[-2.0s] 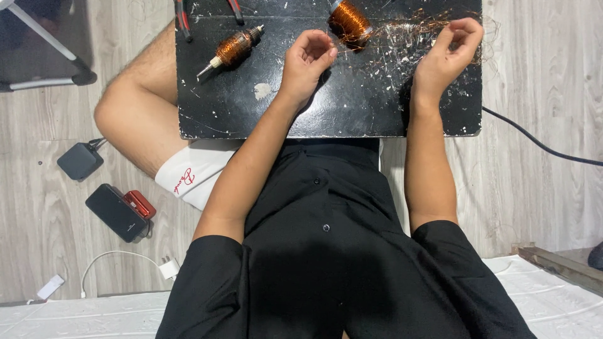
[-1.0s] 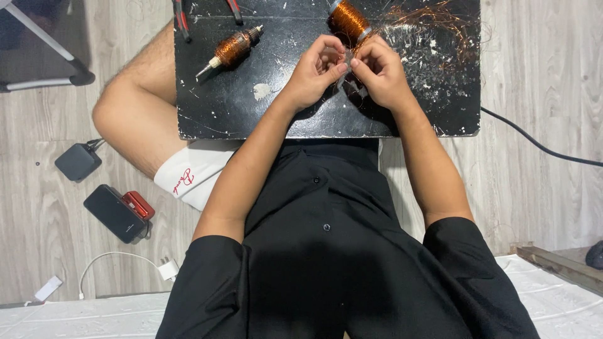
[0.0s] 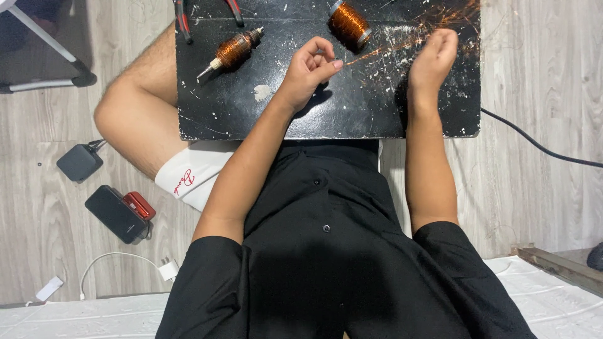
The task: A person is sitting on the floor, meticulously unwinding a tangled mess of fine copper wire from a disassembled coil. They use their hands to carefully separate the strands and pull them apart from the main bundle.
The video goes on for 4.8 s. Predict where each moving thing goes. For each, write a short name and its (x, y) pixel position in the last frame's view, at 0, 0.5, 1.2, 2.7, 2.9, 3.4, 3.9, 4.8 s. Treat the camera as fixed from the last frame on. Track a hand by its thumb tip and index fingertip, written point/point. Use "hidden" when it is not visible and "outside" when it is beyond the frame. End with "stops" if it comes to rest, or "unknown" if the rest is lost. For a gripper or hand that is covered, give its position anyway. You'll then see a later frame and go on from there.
tangled copper wire: (433, 26) (444, 30) (438, 15) (440, 21) (441, 20) (438, 30) (429, 25) (409, 28)
left hand: (342, 63)/(331, 59) (280, 32)/(269, 34) (316, 58)/(321, 41) (351, 85)/(368, 73) (349, 73)/(360, 39) (342, 84)/(354, 58) (322, 103)/(328, 82) (354, 143)/(357, 103)
right hand: (441, 35)/(430, 37) (491, 48)/(475, 47) (462, 27)/(472, 30) (462, 33)/(465, 32) (465, 37)/(470, 34) (476, 42)/(480, 39) (456, 31)/(463, 28) (429, 23)/(430, 19)

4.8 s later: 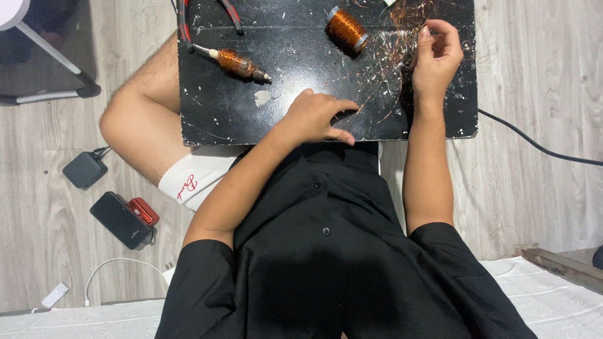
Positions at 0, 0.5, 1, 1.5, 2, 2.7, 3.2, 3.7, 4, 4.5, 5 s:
tangled copper wire: (405, 33) (424, 44) (414, 62) (416, 53) (409, 42) (408, 28) (412, 22) (415, 37) (405, 41) stops
left hand: (354, 146)/(355, 107) (317, 123)/(334, 104) (312, 120)/(326, 102) (330, 115)/(354, 79) (388, 67)/(390, 64) outside/(329, 11) outside outside/(258, 5) outside outside (360, 70)/(387, 46)
right hand: (424, 28)/(425, 24) (469, 26)/(468, 21) (455, 50)/(493, 19) (453, 47)/(460, 50) (425, 46)/(421, 20) (442, 28)/(464, 25) (465, 45)/(489, 23) (509, 63)/(521, 47) (525, 77)/(545, 58) (541, 58)/(553, 45) (376, 66)/(383, 34)

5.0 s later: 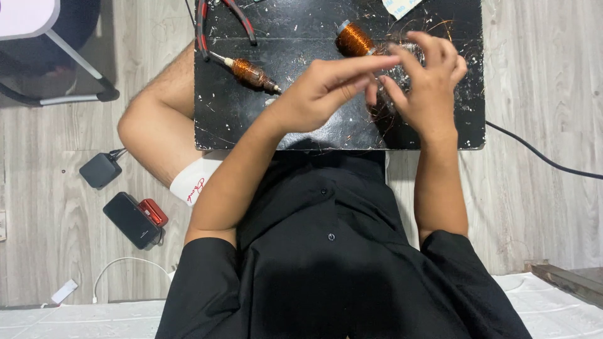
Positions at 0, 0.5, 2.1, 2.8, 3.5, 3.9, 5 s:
tangled copper wire: (410, 57) (404, 49) (402, 47) (418, 72) (435, 64) (432, 68) (424, 61)
left hand: (367, 82)/(394, 60) (301, 59)/(347, 23) outside/(166, 21) (271, 17)/(317, 65) (328, 77)/(342, 52) (343, 79)/(344, 68) (345, 83)/(345, 88)
right hand: (384, 78)/(391, 48) (474, 45)/(466, 39) (542, 55)/(534, 39) (463, 83)/(470, 57) (354, 67)/(356, 64) (344, 70)/(344, 68) (381, 55)/(375, 60)

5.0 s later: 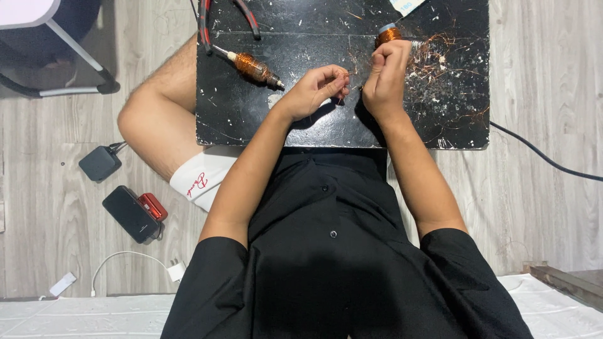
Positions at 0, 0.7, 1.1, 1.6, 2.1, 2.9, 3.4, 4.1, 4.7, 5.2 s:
tangled copper wire: (426, 60) (408, 60) (402, 63) (400, 68) (416, 66) (419, 63) (421, 62) (426, 62) (425, 51) (426, 51)
left hand: (345, 81)/(346, 86) (335, 78)/(328, 85) (326, 72)/(323, 77) (330, 71)/(328, 69) (346, 89)/(346, 92) (332, 74)/(330, 69) (335, 71)/(337, 74) (337, 69)/(340, 63) unknown
right hand: (383, 53)/(377, 58) (428, 47)/(417, 50) (442, 48)/(432, 49) (445, 45)/(430, 47) (384, 49)/(387, 59) (331, 103)/(334, 84) (352, 74)/(342, 70) (352, 71)/(353, 67) (367, 61)/(369, 64) (369, 60)/(369, 61)

